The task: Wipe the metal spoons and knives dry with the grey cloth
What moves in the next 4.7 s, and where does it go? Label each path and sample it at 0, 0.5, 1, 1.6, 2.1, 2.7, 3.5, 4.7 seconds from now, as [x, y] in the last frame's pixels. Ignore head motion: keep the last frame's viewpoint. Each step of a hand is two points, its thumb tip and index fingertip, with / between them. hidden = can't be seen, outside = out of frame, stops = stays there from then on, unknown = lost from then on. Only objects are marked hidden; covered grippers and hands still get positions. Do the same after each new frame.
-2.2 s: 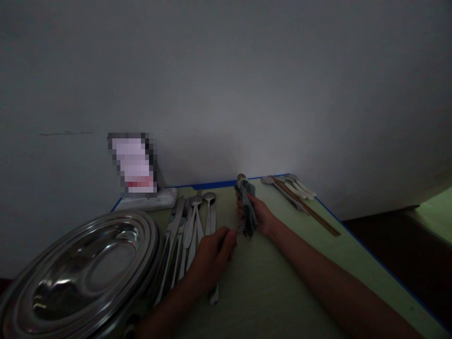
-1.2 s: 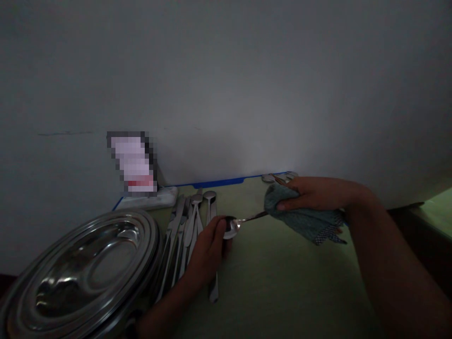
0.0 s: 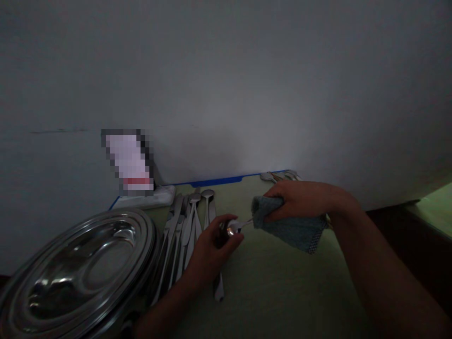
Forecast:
grey cloth: [290, 226] [289, 233] [289, 236] [288, 237] [288, 237] [287, 237] [281, 242] [280, 243]
large round metal spoon: [258, 217] [256, 225] [257, 231] [257, 233] [256, 233] [256, 233] [255, 235] [250, 233]
left hand: [241, 234]/[236, 220] [241, 236]/[234, 230] [246, 247]/[236, 242] [245, 247]/[238, 246] [244, 247]/[236, 247] [244, 247]/[237, 246] [241, 245]/[240, 246] [237, 238]/[242, 249]
right hand: [267, 221]/[269, 220] [264, 228]/[267, 227] [264, 233]/[266, 232] [263, 234]/[264, 233] [263, 234]/[264, 232] [262, 234]/[264, 232] [256, 242]/[260, 239] [254, 238]/[254, 234]

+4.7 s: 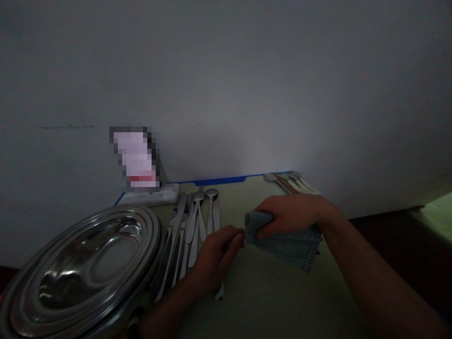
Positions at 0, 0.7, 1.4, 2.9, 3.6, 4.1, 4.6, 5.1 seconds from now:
grey cloth: [284, 243] [290, 238] [300, 232] [274, 247] [276, 245] [287, 236] [276, 237] [277, 227]
large round metal spoon: [254, 233] [254, 232] [258, 226] [246, 239] [246, 236] [249, 233] [242, 226] [234, 216]
left hand: [241, 236]/[246, 248] [241, 237]/[240, 252] [239, 231]/[243, 244] [233, 231]/[229, 252] [236, 232]/[232, 253] [234, 229]/[239, 254] [232, 225]/[236, 227] [226, 215]/[225, 208]
right hand: [258, 237]/[257, 234] [265, 236]/[264, 232] [275, 232]/[269, 228] [250, 248]/[258, 245] [252, 246]/[256, 243] [262, 234]/[267, 234] [251, 234]/[259, 234] [253, 219]/[260, 223]

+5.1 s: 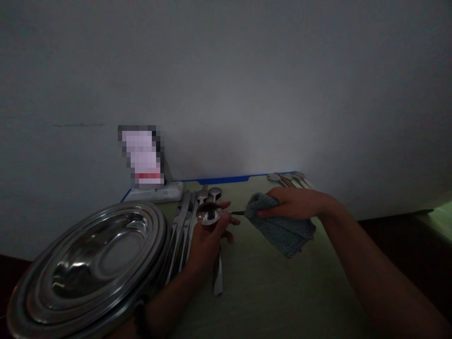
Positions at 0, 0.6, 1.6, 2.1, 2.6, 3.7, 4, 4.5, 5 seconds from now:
grey cloth: [281, 226] [248, 178] [254, 195] [248, 188] [240, 206] [240, 203] stops
large round metal spoon: [239, 214] [224, 219] [228, 225] [227, 226] [237, 236] [236, 218] [239, 222] stops
left hand: [230, 213]/[229, 206] [223, 210]/[228, 219] [230, 215]/[235, 226] [229, 217]/[234, 227] [245, 228]/[247, 241] [240, 225]/[240, 245] [245, 231]/[242, 251] [246, 233]/[240, 253] [246, 234]/[239, 253]
right hand: [258, 218]/[264, 222] [262, 165]/[244, 179] [251, 188]/[248, 185] [251, 186]/[245, 181] [244, 204]/[239, 205] unknown

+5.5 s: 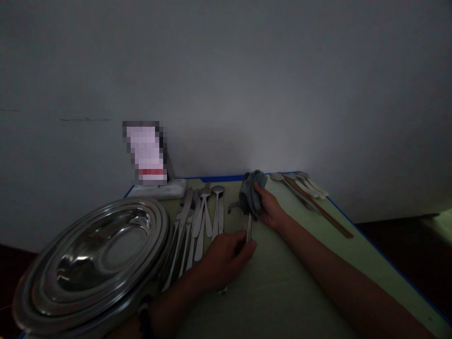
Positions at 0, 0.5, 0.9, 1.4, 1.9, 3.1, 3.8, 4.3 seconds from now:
grey cloth: [251, 193] [247, 199] [253, 192] [250, 196] [248, 203] [253, 194] [252, 193] [238, 201]
large round metal spoon: [250, 222] [244, 222] [251, 220] [248, 221] [244, 218] [247, 220] [237, 210] [232, 193]
left hand: [255, 243]/[247, 258] [251, 233]/[246, 252] [253, 245]/[247, 259] [251, 235]/[247, 254] [248, 229]/[246, 248] [247, 238]/[237, 257] [233, 218]/[237, 236] [229, 215]/[234, 235]
right hand: [252, 184]/[246, 184] [243, 192]/[241, 193] [258, 181]/[250, 182] [248, 186]/[247, 187] [244, 194]/[243, 196] [251, 184]/[250, 184] [251, 181]/[247, 186] [241, 193]/[241, 176]

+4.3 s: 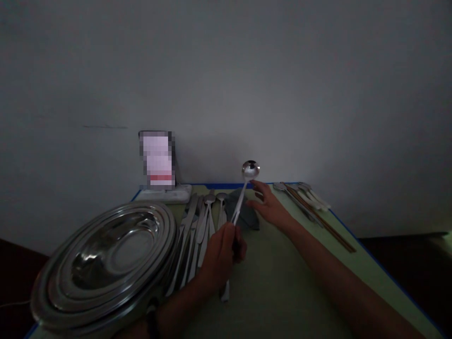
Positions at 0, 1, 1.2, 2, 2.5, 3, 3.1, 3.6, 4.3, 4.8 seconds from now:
grey cloth: [242, 210] [242, 210] [242, 210] [242, 210] [242, 210] [242, 203] [244, 200] [242, 198] [242, 198] [243, 207]
large round metal spoon: [240, 201] [299, 189] [299, 190] [298, 195] [292, 193] [296, 197] stops
left hand: [235, 222]/[239, 241] [256, 235]/[255, 259] [256, 236]/[256, 259] [257, 238]/[256, 261] [258, 243]/[254, 268] [240, 242]/[245, 229] [230, 238]/[234, 218] [212, 236]/[213, 224] [217, 240]/[218, 231] [228, 237]/[222, 237]
right hand: [247, 201]/[247, 185] [297, 187]/[297, 190] unknown

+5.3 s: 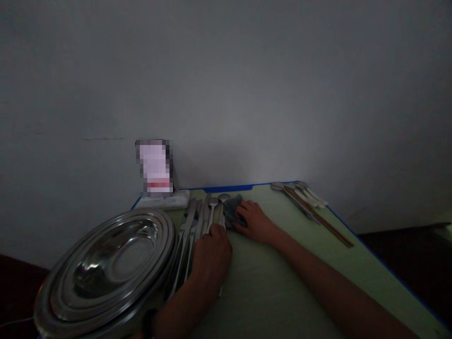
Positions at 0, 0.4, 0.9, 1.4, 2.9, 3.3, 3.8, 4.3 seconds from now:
grey cloth: [234, 211] [230, 211] [238, 203] [256, 195] [256, 202] [250, 205] [251, 206] [263, 201]
slender metal spoon with small bowl: [210, 228] [210, 230] [209, 229] [234, 224] [241, 225] [240, 231] [241, 230] [239, 224]
left hand: [220, 238]/[220, 236] [223, 235]/[219, 234] [216, 237]/[218, 243] [234, 225]/[237, 237] [242, 230]/[240, 252] [244, 235]/[240, 255] [244, 234]/[239, 255] [242, 227]/[239, 251]
right hand: [234, 224]/[238, 220] [232, 225]/[234, 220] [248, 199]/[248, 202] [266, 189]/[261, 185] [264, 193]/[263, 192] [251, 199]/[252, 194] [253, 191]/[250, 194] [260, 190]/[256, 191]

